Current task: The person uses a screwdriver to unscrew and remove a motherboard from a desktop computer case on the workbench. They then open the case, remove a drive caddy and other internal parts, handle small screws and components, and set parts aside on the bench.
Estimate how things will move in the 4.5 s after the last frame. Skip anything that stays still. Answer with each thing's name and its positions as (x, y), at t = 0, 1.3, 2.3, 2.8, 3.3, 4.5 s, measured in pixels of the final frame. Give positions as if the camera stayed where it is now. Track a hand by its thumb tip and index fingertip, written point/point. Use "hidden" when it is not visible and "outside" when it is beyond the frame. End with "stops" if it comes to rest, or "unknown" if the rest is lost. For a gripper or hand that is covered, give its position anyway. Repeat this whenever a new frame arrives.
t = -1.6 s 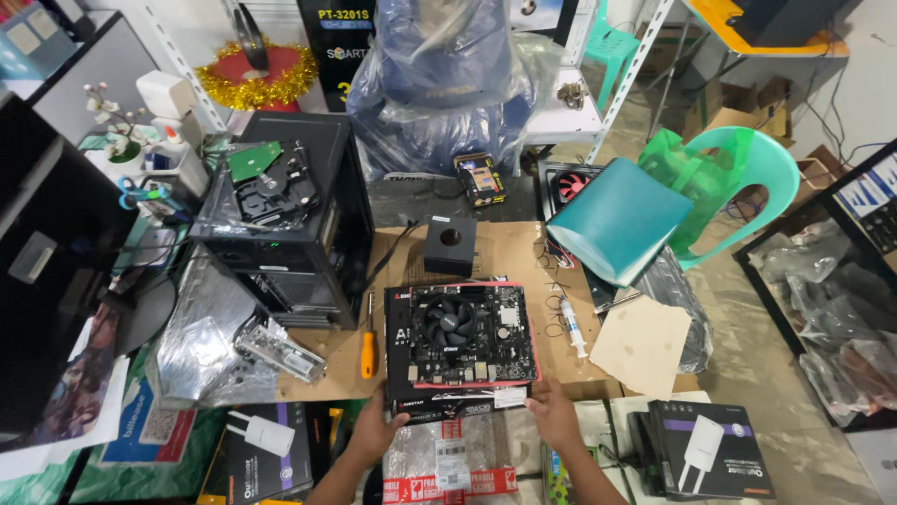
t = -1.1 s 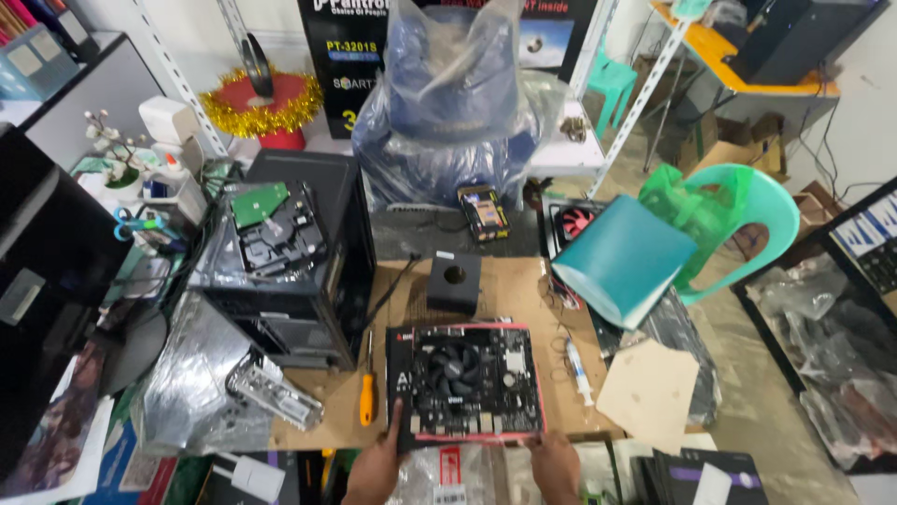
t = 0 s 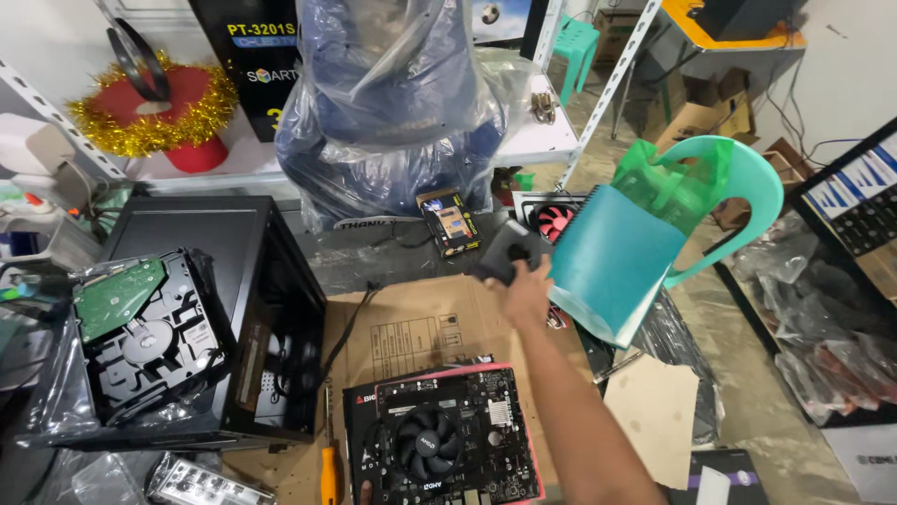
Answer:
motherboard with CPU fan on its black box: (442, 442) (424, 437) (430, 414) (436, 415) (432, 397) (556, 265)
small black box with round hole: (513, 254) (649, 360) stops
white thermal paste syringe: (572, 413) (572, 413) (601, 388) (594, 399) stops
left hand: outside/(374, 437) outside/(372, 440) outside/(389, 426) (378, 444)/(360, 427) (374, 406)/(376, 409) (517, 290)/(511, 292)
right hand: (485, 281)/(517, 257) (608, 419)/(630, 408) (577, 386)/(578, 369) (525, 410)/(529, 385) (527, 389)/(523, 372) (645, 263)/(652, 263)

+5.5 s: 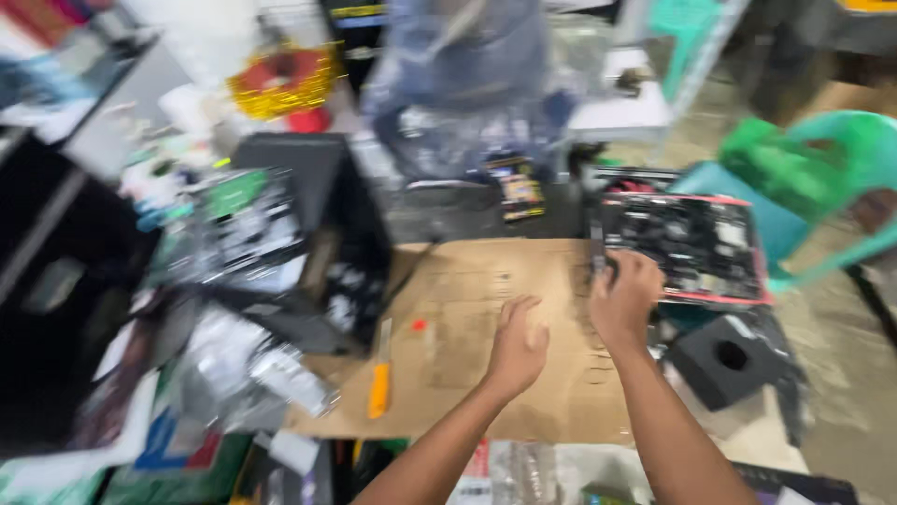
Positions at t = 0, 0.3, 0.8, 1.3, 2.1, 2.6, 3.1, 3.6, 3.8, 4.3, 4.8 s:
hard drive with green circuit board in clear wrap: (255, 222) (255, 222) (278, 210) (242, 235) (218, 363) (248, 361) (230, 363) stops
black desktop computer case: (308, 241) (308, 241) (308, 241) (308, 241) (308, 241) (334, 234) (340, 235) (302, 183) (366, 207) (492, 369) (484, 365)
left hand: (539, 327)/(533, 303) (361, 356)/(356, 334) (253, 224)/(228, 218) (225, 221)/(236, 223) (205, 354)/(192, 349) (230, 357)/(208, 342) (322, 316)/(257, 291) (237, 246)/(227, 215) (258, 214)/(312, 218) (393, 304)/(434, 306) (397, 305)/(426, 325)
right hand: (603, 272)/(606, 250) (420, 243)/(418, 238) (280, 209)/(336, 171) (243, 200)/(269, 206) (221, 225)/(241, 193) (328, 165)/(346, 147) (397, 146)/(382, 165) (377, 69)/(382, 43) (431, 82)/(439, 48) (560, 277)/(579, 267) (547, 291)/(565, 286)

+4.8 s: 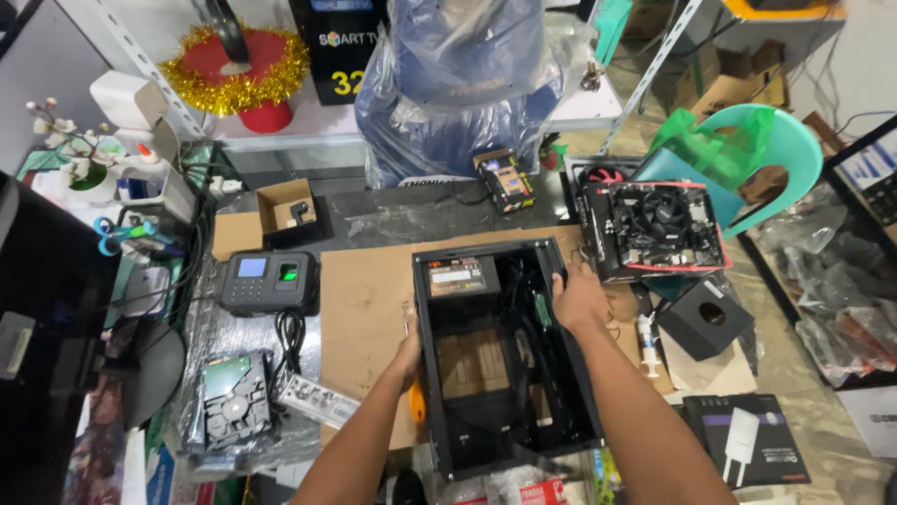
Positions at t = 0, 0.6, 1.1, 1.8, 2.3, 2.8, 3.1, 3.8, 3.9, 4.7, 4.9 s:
black desktop computer case: (505, 353) (510, 347) (510, 347) (474, 330) (478, 351) stops
orange-handled screwdriver: (416, 397) (410, 390) (378, 394) stops
silver metal I/O shield plate: (318, 403) (318, 403) (318, 403) (325, 411) (304, 343) (471, 342) (496, 372) (492, 324) (487, 329) (482, 384) (505, 325)
small clear plastic bag: (318, 403) (318, 403) (318, 403) (325, 411) (304, 343) (471, 339) (496, 366) (496, 320) (490, 323) (484, 379) (507, 325)
left hand: (411, 308)/(433, 323) (417, 393)/(411, 368) (430, 360)/(415, 361) (327, 351)/(298, 354) (310, 343)/(298, 328) (451, 293)/(444, 277) (480, 308)/(481, 299) (488, 304)/(485, 281) (488, 308)/(480, 288) (503, 302)/(494, 298) (506, 309)/(497, 287)
right hand: (557, 278)/(570, 272) (472, 388)/(474, 382) (534, 349)/(541, 316) (494, 316)/(516, 279) (388, 351)/(387, 332) (468, 290)/(468, 276) (502, 296)/(495, 285) (499, 290)/(484, 293) (500, 288)/(484, 294) (512, 291)/(506, 285) (516, 295)/(508, 293)

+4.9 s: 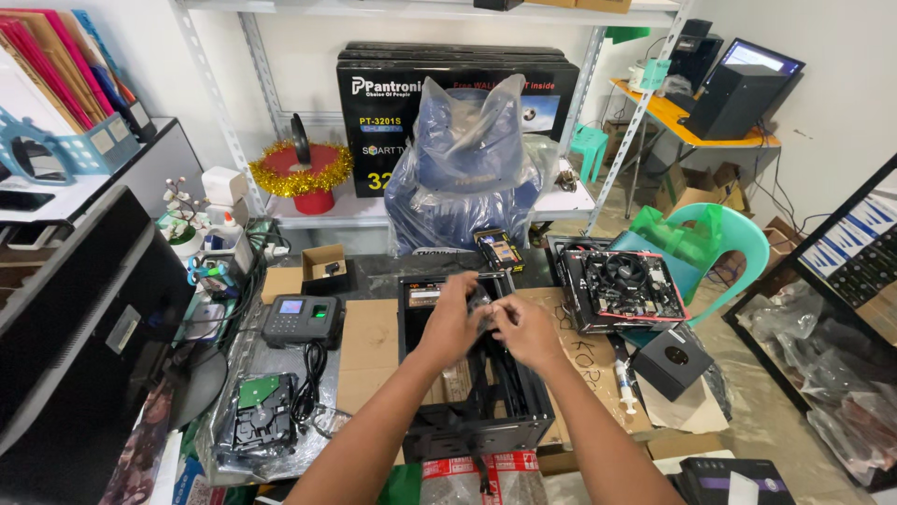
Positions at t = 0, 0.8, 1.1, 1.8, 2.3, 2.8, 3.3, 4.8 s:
silver metal I/O shield plate: (479, 309) (526, 312) (480, 320) (548, 299) (571, 302) (584, 343) (634, 394) (569, 356)
small clear plastic bag: (481, 309) (526, 312) (480, 317) (549, 299) (572, 302) (589, 347) (669, 367) (602, 364)
left hand: (484, 310)/(477, 292) (510, 320)/(526, 314) (470, 253)/(469, 252) (512, 286)/(546, 307) (571, 326)/(572, 346) (586, 358)/(587, 353) (612, 398)/(611, 399) (565, 373)/(557, 376)
right hand: (495, 309)/(490, 311) (531, 302)/(532, 313) (497, 348)/(498, 351) (589, 324)/(588, 323) (576, 361)/(572, 368) (639, 360)/(637, 365) (699, 373)/(700, 370) (595, 377)/(589, 368)

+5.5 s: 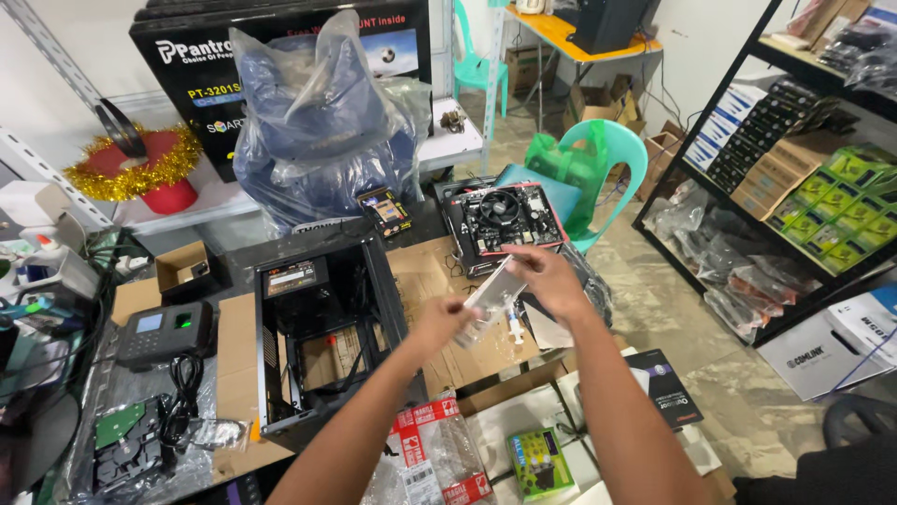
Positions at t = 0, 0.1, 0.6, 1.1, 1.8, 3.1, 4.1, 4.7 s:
silver metal I/O shield plate: (489, 300) (486, 291) (455, 260) (465, 257) (477, 267) (477, 273) (478, 279) (468, 272)
left hand: (478, 314)/(478, 307) (461, 298)/(454, 287) (479, 282)/(477, 272) (488, 280)/(482, 270) (499, 286)/(498, 276) (503, 299)/(500, 293) (498, 303)/(499, 292) (494, 296)/(494, 284)
right hand: (509, 269)/(505, 252) (514, 275)/(511, 261) (503, 281)/(498, 286) (510, 299)/(511, 283) (502, 301)/(508, 297) (515, 313)/(514, 311) (520, 306)/(516, 306) (549, 342)/(553, 333)

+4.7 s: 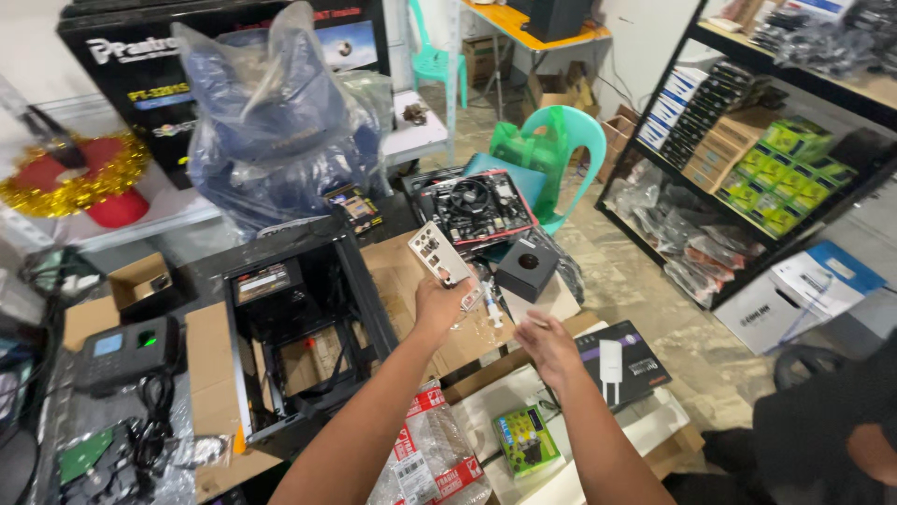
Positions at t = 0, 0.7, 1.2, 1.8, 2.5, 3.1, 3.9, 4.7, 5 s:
silver metal I/O shield plate: (443, 262) (674, 411) outside outside (657, 328) (467, 247) (458, 230) (490, 253) (496, 247)
left hand: (471, 283)/(469, 272) (685, 460)/(682, 450) outside outside (666, 359)/(663, 359) (462, 248)/(466, 236) (454, 260)/(458, 255) (488, 273)/(493, 268) (486, 274)/(489, 268)
right hand: (526, 323)/(529, 315) outside outside outside (651, 384)/(681, 365) (498, 256)/(490, 247) (460, 267)/(470, 252) (500, 274)/(506, 261) (496, 281)/(506, 266)

